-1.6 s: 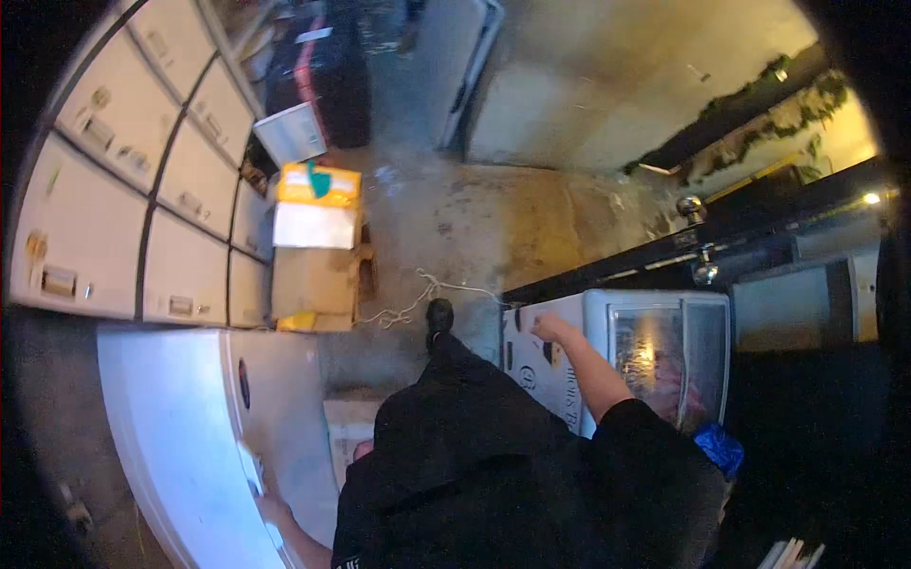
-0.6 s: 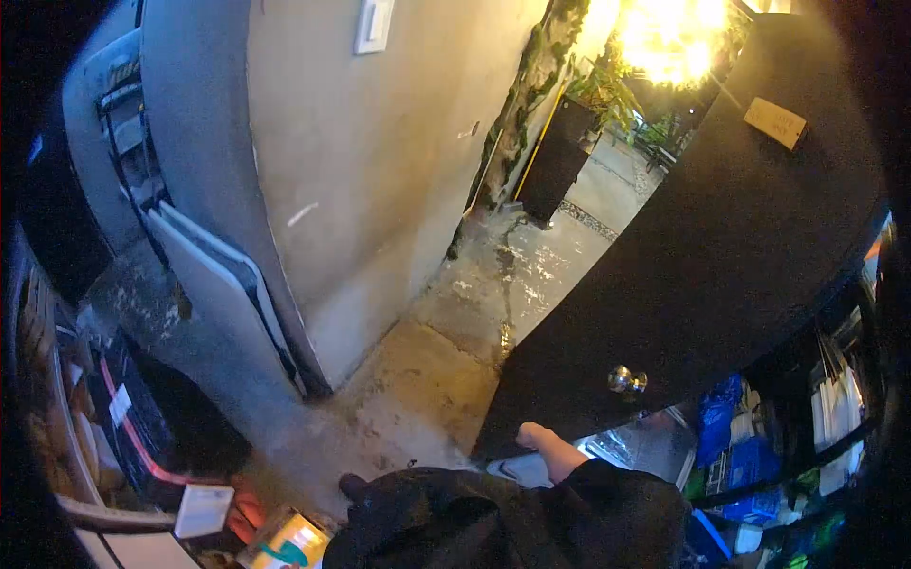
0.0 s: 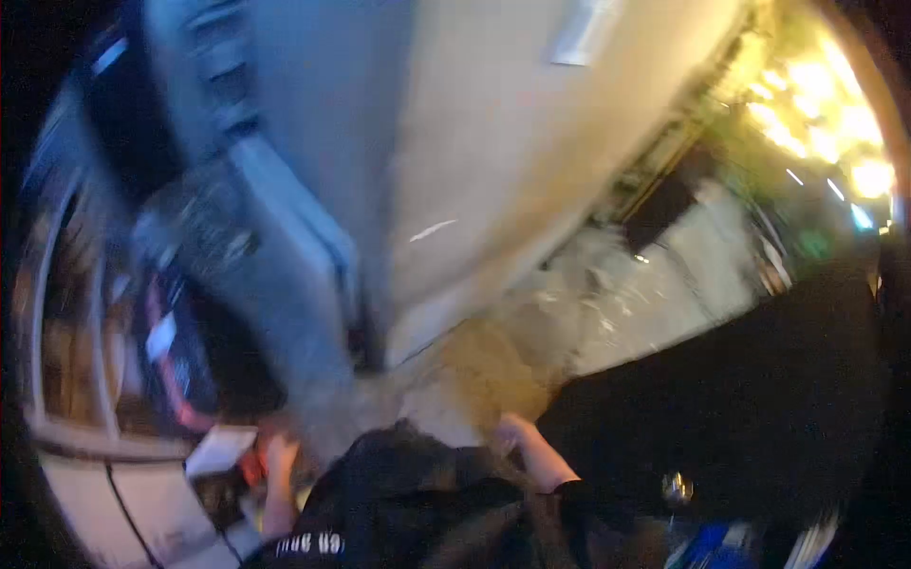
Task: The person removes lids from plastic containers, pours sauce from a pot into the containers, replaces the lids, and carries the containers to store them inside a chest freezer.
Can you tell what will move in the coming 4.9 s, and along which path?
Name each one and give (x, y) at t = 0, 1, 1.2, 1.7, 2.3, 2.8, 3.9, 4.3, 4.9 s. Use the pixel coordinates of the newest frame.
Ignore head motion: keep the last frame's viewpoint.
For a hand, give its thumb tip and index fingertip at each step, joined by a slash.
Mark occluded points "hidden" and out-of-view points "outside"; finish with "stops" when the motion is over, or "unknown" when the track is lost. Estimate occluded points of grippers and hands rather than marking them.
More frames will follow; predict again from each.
black door with a paper notice: (131, 114) (131, 114) (131, 114) (131, 114) (131, 114) (131, 114) (83, 143) (70, 165) (82, 157)
left hand: (298, 442)/(288, 435) (167, 319)/(158, 319) (154, 274)/(147, 271) (132, 249)/(128, 246) (136, 136)/(132, 134) (139, 82)/(133, 82) (93, 152)/(92, 155) (107, 162)/(107, 165) (108, 151)/(107, 155)
right hand: (501, 423)/(497, 425) (243, 255)/(243, 256) (230, 208)/(230, 211) (180, 166)/(182, 166) (175, 135)/(176, 137) (182, 121)/(184, 123) (141, 125)/(142, 128) (150, 135)/(152, 135) (142, 111)/(145, 113)

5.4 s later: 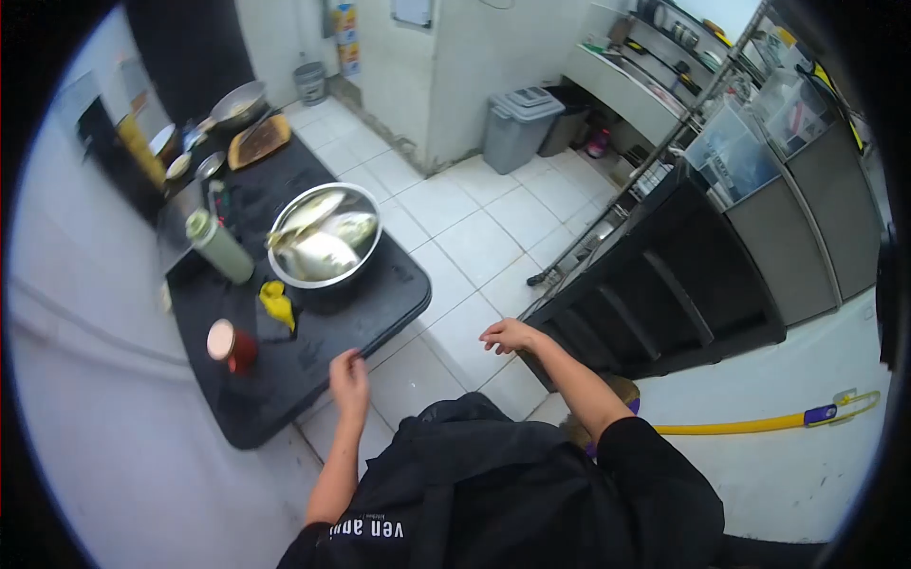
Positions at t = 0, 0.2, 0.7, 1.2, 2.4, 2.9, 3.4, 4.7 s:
left hand: (358, 362)/(353, 352) (436, 250)/(435, 240) (438, 172)/(425, 163) (396, 116)/(386, 111) (277, 51)/(276, 54) (312, 10)/(312, 12) outside outside
right hand: (485, 340)/(483, 343) (532, 294)/(527, 295) (539, 191)/(536, 191) (487, 144)/(486, 149) (333, 60)/(333, 62) (337, 44)/(340, 47) (370, 8)/(376, 13) outside/(485, 3)

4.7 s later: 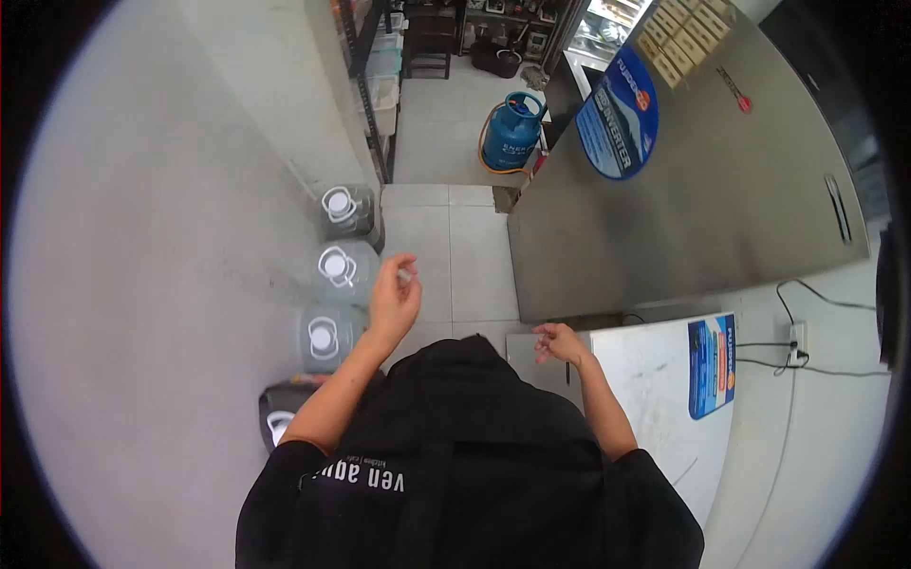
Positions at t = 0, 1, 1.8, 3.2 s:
left hand: (416, 280)/(410, 261) (423, 5)/(421, 6) outside (658, 32)/(662, 31)
right hand: (538, 339)/(532, 333) (490, 50)/(495, 59) (505, 8)/(503, 7) (662, 63)/(663, 69)

